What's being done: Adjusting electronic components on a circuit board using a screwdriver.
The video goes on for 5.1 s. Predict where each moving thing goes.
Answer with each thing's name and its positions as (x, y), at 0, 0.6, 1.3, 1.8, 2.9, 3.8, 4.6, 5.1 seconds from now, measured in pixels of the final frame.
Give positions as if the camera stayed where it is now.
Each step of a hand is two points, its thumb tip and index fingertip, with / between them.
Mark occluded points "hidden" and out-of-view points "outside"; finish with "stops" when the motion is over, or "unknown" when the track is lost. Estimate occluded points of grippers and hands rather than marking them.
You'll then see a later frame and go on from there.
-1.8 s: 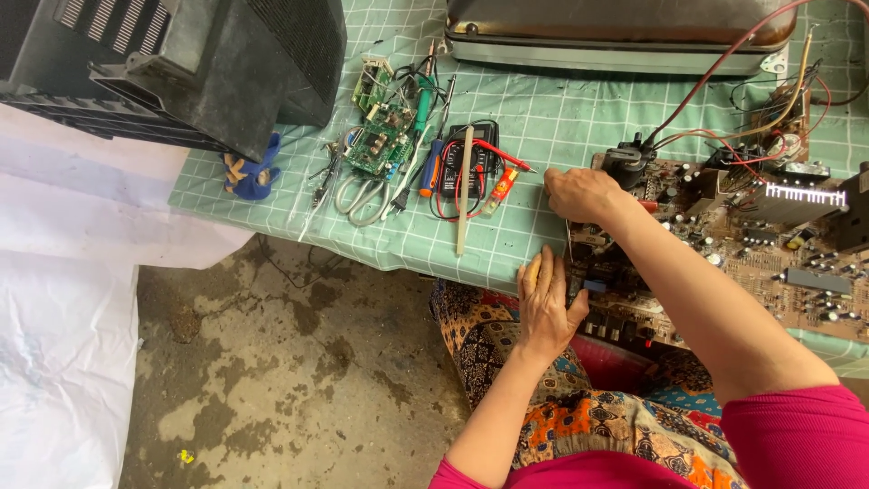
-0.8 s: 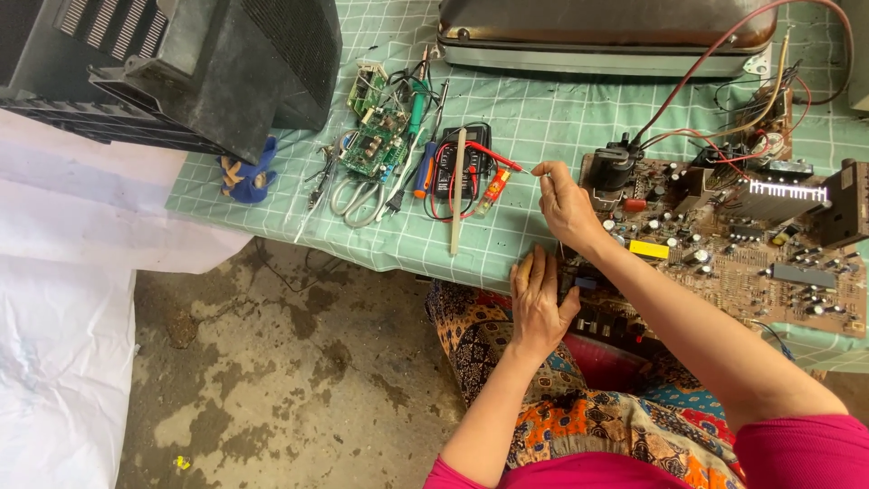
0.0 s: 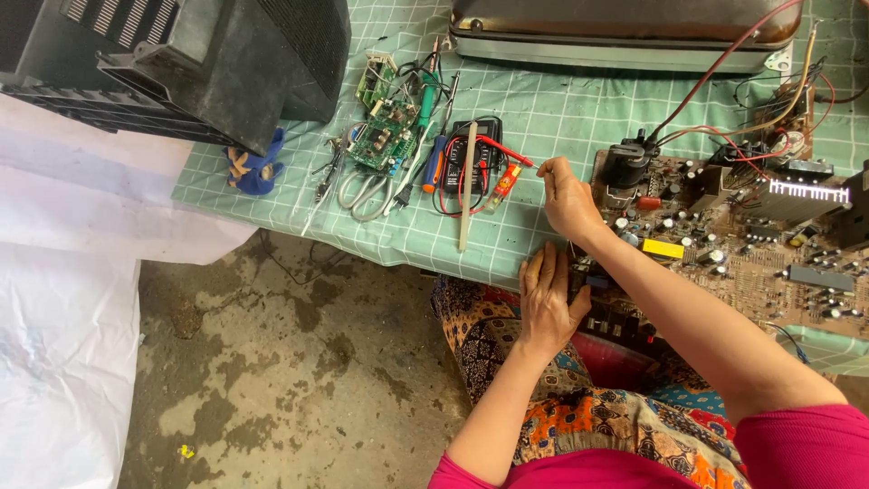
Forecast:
right hand: (548, 177)/(538, 174) (566, 167)/(556, 165) (552, 178)/(546, 175) (551, 185)/(554, 184) (558, 190)/(555, 190) (559, 191)/(557, 194) (553, 194)/(551, 194) (524, 198)/(522, 188)

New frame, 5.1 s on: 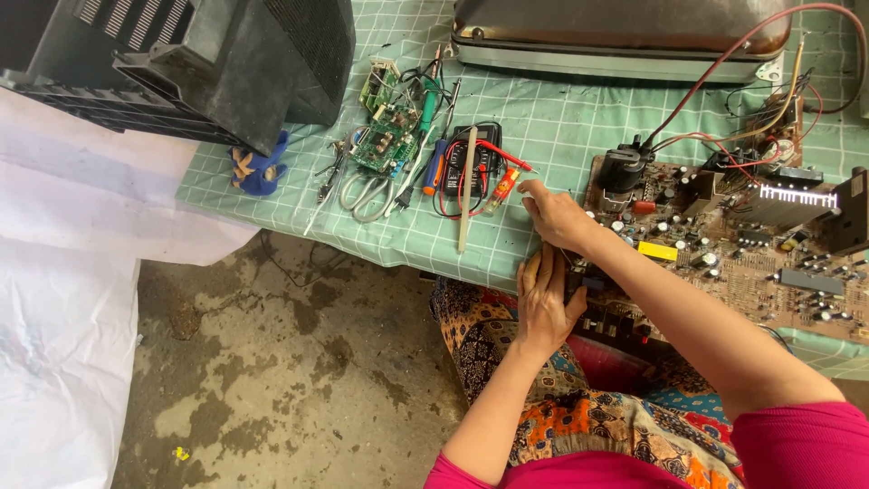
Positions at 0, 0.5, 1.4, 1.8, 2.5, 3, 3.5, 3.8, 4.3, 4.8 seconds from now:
screwdriver with clear purple handle: (554, 235) (555, 234) (567, 232) (680, 270) (713, 318) stops
left hand: (587, 286)/(563, 252) (589, 286)/(565, 251) (592, 293)/(567, 254) (571, 273)/(570, 265) (575, 272)/(577, 269) (560, 254)/(564, 253) (571, 275)/(571, 272) (571, 270)/(573, 272) (568, 267)/(572, 266) (569, 273)/(571, 274)
right hand: (523, 201)/(521, 191) (527, 208)/(522, 186) (559, 205)/(560, 177) (681, 256)/(716, 242) (722, 308)/(758, 298) (726, 311)/(765, 302) (721, 315)/(761, 308) stops

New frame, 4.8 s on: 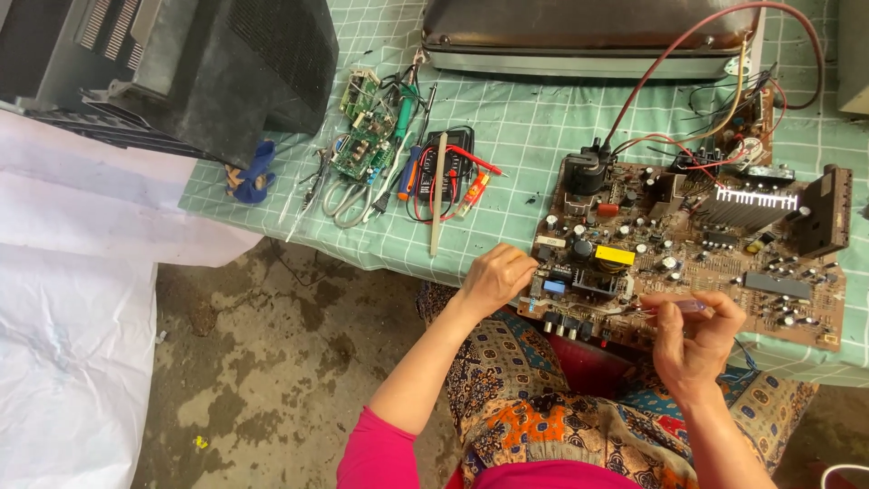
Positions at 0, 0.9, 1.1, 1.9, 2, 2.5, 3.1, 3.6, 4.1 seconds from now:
screwdriver with clear purple handle: (656, 308) (655, 307) (654, 308) (656, 307) (658, 307) (674, 322) (687, 333) (694, 357) (687, 384)
right hand: (665, 302)/(696, 297) (662, 302)/(698, 295) (660, 303)/(696, 296) (664, 302)/(699, 297) (663, 304)/(700, 297) (673, 319)/(714, 308) (686, 328)/(727, 321) (684, 351)/(695, 335) (616, 341)/(619, 319)

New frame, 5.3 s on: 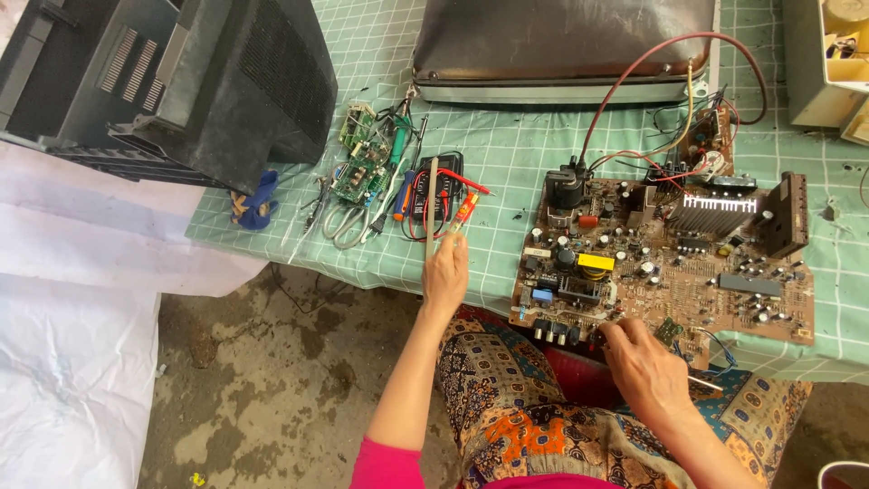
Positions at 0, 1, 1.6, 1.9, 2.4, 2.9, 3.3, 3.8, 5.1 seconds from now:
large brown circuit board: (664, 259) (660, 264) (667, 269) (678, 264) (714, 252) (737, 290) stops
screwdriver with clear purple handle: (679, 372) (788, 307) (819, 259) (841, 257) outside (811, 302) (749, 383) (768, 419) (714, 394)
left hand: (460, 241)/(462, 240) (533, 308)/(511, 291) (543, 310)/(529, 292) (542, 304)/(528, 282) (607, 328)/(575, 301) (578, 319)/(574, 309) (592, 315)/(586, 319) (583, 311)/(586, 316) (582, 316)/(585, 313)
right hand: (613, 341)/(611, 323) (744, 289)/(773, 273) (785, 227)/(800, 245) (810, 224)/(831, 241) (848, 186)/(867, 203) outside (732, 348)/(737, 334) (791, 428)/(748, 378) (733, 396)/(696, 370)

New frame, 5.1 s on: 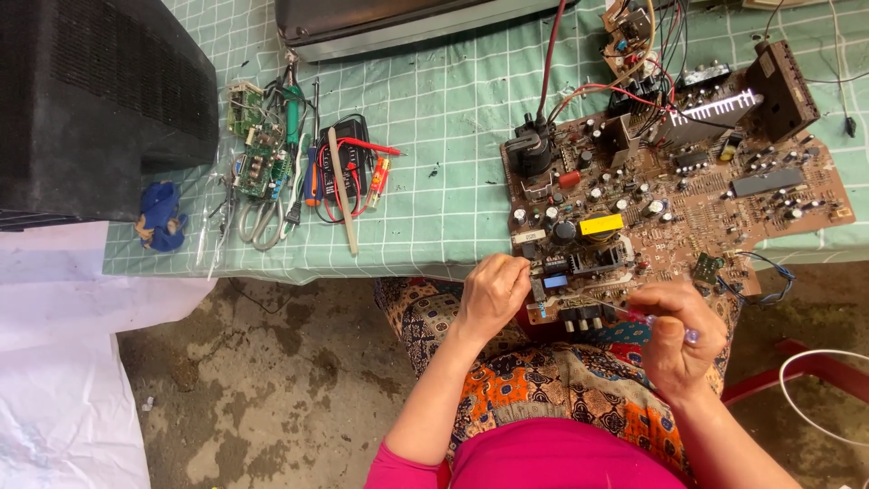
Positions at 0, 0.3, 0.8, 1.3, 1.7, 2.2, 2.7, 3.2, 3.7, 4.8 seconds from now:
screwdriver with clear purple handle: (649, 321) (609, 306) (587, 307) (584, 307) (577, 311) (580, 312) (588, 309) (599, 319) (617, 321) (615, 317)
left hand: (524, 266)/(526, 262) (523, 265)/(526, 263) (526, 267)/(527, 266) (524, 267)/(528, 265) (519, 269)/(526, 266) (525, 271)/(526, 269) (528, 267)/(529, 265) (534, 269)/(525, 284) (521, 275)/(523, 280) (524, 270)/(526, 266)
right hand: (665, 321)/(632, 299) (613, 300)/(593, 293) (576, 297)/(568, 294) (574, 307)/(561, 300) (571, 320)/(555, 308) (577, 326)/(569, 305) (591, 326)/(584, 304) (599, 331)/(592, 312) (617, 331)/(613, 316) (617, 326)/(613, 310)

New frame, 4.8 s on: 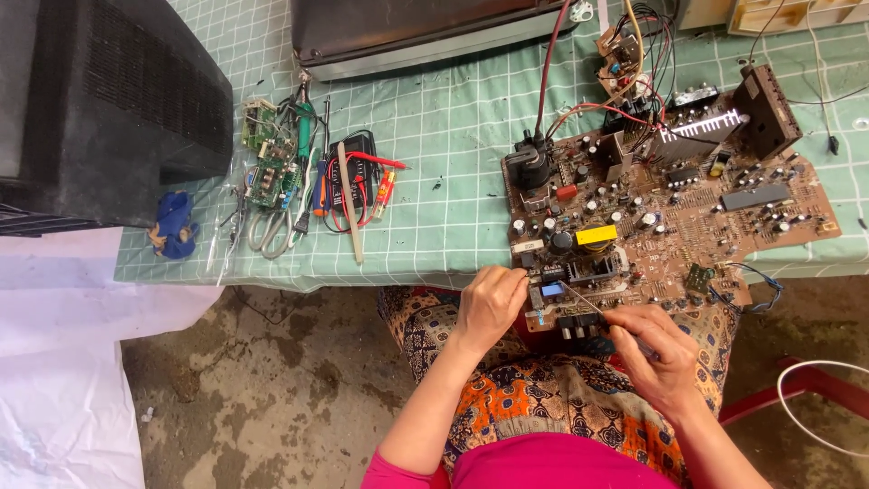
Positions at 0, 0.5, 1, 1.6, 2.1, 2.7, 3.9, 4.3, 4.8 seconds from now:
screwdriver with clear purple handle: (611, 321) (612, 321) (614, 321) (613, 321) (585, 317) (576, 309) (614, 326) stops
left hand: (522, 275)/(524, 272) (517, 275)/(522, 271) (492, 264)/(497, 261) (518, 275)/(527, 270) (520, 279)/(524, 270) (521, 278)/(523, 272) (523, 270)/(523, 275) (524, 267)/(524, 277) (509, 271)/(510, 275)
right hand: (613, 329)/(609, 314) (615, 328)/(609, 313) (615, 328)/(609, 314) (616, 329)/(610, 314) (578, 320)/(574, 306) (571, 307)/(564, 302) (616, 332)/(611, 320) stops

